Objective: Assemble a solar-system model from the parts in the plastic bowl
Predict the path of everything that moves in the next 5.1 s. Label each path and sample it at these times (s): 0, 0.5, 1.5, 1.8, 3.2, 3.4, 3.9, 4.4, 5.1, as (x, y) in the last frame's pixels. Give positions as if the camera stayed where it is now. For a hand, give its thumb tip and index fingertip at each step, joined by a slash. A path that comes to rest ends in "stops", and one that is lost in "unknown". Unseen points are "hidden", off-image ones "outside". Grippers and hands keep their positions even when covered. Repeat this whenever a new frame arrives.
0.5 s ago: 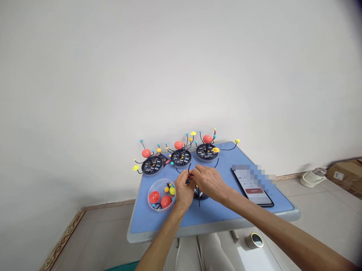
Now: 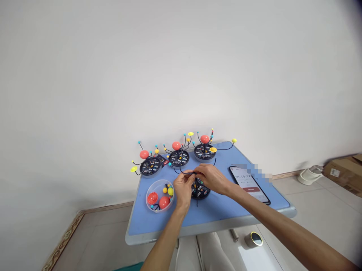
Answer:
curved black rod with connector: (188, 173) (186, 175) (183, 176) (183, 176) hidden (199, 170) stops
small black connector: hidden hidden hidden hidden hidden hidden hidden (158, 225) (200, 237)
left hand: (196, 174)/(193, 171) (193, 173)/(193, 173) (194, 171)/(193, 176) (194, 171)/(193, 176) (147, 200)/(153, 199) (148, 203)/(156, 207) (148, 205)/(153, 210) (155, 199)/(158, 204) (154, 198)/(156, 201)
right hand: (199, 174)/(196, 179) (200, 174)/(198, 179) (199, 175)/(199, 180) (199, 175)/(200, 181) (180, 180)/(183, 188) (164, 187)/(164, 190) (163, 183)/(163, 188) (169, 230)/(169, 232) (199, 239)/(197, 239)

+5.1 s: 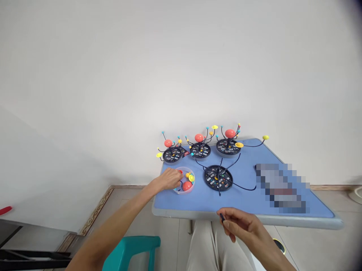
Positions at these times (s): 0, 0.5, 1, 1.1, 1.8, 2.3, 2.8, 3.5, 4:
small black connector: (222, 218) (203, 197) (203, 200) (203, 199) (193, 199) (196, 195) (197, 191) (199, 197) (203, 200)
short bent black rod: hidden (188, 185) (202, 204) (205, 203) (209, 190) (215, 188) (215, 192) (217, 196) (219, 197)
left hand: (176, 181)/(178, 183) (187, 189)/(184, 187) (203, 203)/(207, 198) (204, 201)/(206, 199) (191, 194)/(194, 187) (197, 198)/(201, 189) (197, 193)/(201, 186) (200, 200)/(204, 189) (205, 206)/(206, 197)
right hand: (222, 218)/(218, 219) (204, 199)/(199, 196) (206, 201)/(199, 196) (205, 201)/(198, 196) (211, 186)/(207, 192) (215, 190)/(210, 186) (219, 190)/(217, 184) (222, 196)/(214, 199) (220, 198)/(216, 205)

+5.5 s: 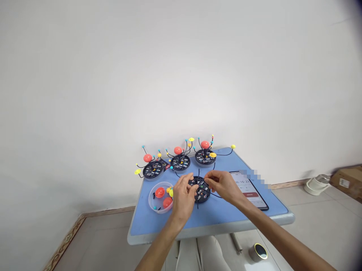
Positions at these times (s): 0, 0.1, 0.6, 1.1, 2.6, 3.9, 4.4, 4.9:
small black connector: (154, 195) (154, 195) (154, 195) (154, 195) hidden (190, 231) (182, 222) (178, 218)
short bent black rod: (158, 209) (158, 209) (158, 209) (158, 209) hidden (190, 219) (191, 221) (188, 214)
left hand: (195, 185)/(196, 175) (191, 181)/(194, 173) (194, 179)/(197, 180) (193, 180)/(196, 183) (153, 193)/(155, 196) (190, 220)/(193, 225) (188, 224)/(189, 218) (184, 216)/(188, 218)
right hand: (205, 179)/(206, 184) (206, 177)/(205, 181) (204, 177)/(201, 181) (206, 180)/(202, 183) (160, 203)/(160, 206) (190, 221)/(185, 223) (195, 212)/(196, 221) (190, 216)/(188, 212)

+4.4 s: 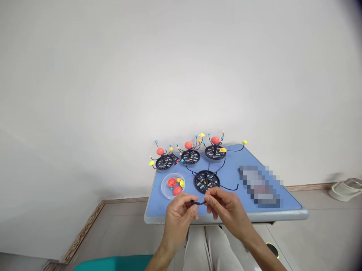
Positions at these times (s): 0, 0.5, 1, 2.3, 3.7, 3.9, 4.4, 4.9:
small black connector: (193, 202) (189, 200) (197, 197) (200, 199) (204, 200) (204, 203) (209, 189) (208, 166)
short bent black rod: (201, 202) (199, 197) (201, 195) (206, 198) (208, 198) (210, 200) (212, 190) (208, 161)
left hand: (199, 205)/(200, 201) (195, 198)/(198, 201) (199, 196)/(201, 203) (199, 201)/(200, 197) (202, 202)/(202, 198) (204, 206)/(205, 201) (207, 188)/(208, 180) (200, 173)/(200, 167)
right hand: (205, 195)/(205, 204) (200, 198)/(198, 196) (209, 197)/(200, 196) (208, 194)/(210, 200) (209, 195)/(212, 203) (208, 198)/(212, 208) (212, 188)/(213, 193) (210, 162)/(206, 166)

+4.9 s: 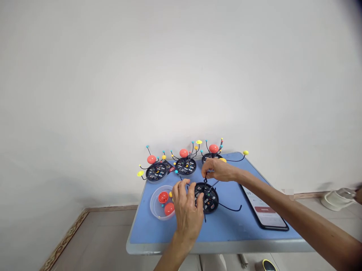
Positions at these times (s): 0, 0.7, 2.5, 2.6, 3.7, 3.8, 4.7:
yellow ringed planet: (171, 194) (171, 194) (171, 194) (171, 194) (176, 206) (179, 207) (221, 224)
left hand: (197, 191)/(197, 184) (202, 186)/(202, 187) (147, 220)/(161, 211) (147, 220)/(161, 213) (152, 214)/(159, 213) (152, 214)/(159, 214) (198, 236)/(201, 224)
right hand: (208, 176)/(204, 180) (206, 181)/(200, 187) (170, 195)/(167, 202) (171, 196)/(169, 200) (176, 201)/(176, 203) (174, 203)/(174, 207) (222, 223)/(210, 218)

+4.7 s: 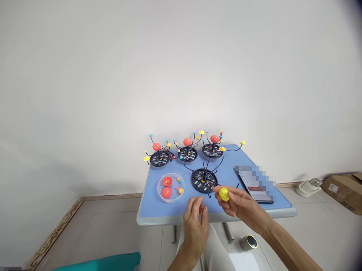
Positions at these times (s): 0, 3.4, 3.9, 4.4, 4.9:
yellow ringed planet: (224, 194) hidden (209, 192) stops
orange-yellow planet ball: (181, 190) hidden (244, 181) (241, 183) (239, 182)
left hand: (203, 206)/(206, 197) (211, 225)/(213, 212) (237, 195)/(233, 185) (234, 190)/(240, 194) (235, 190)/(240, 191)
right hand: (227, 191)/(215, 190) (177, 189)/(174, 191) (246, 178)/(240, 177) (242, 180)/(236, 182) (238, 180)/(232, 184)

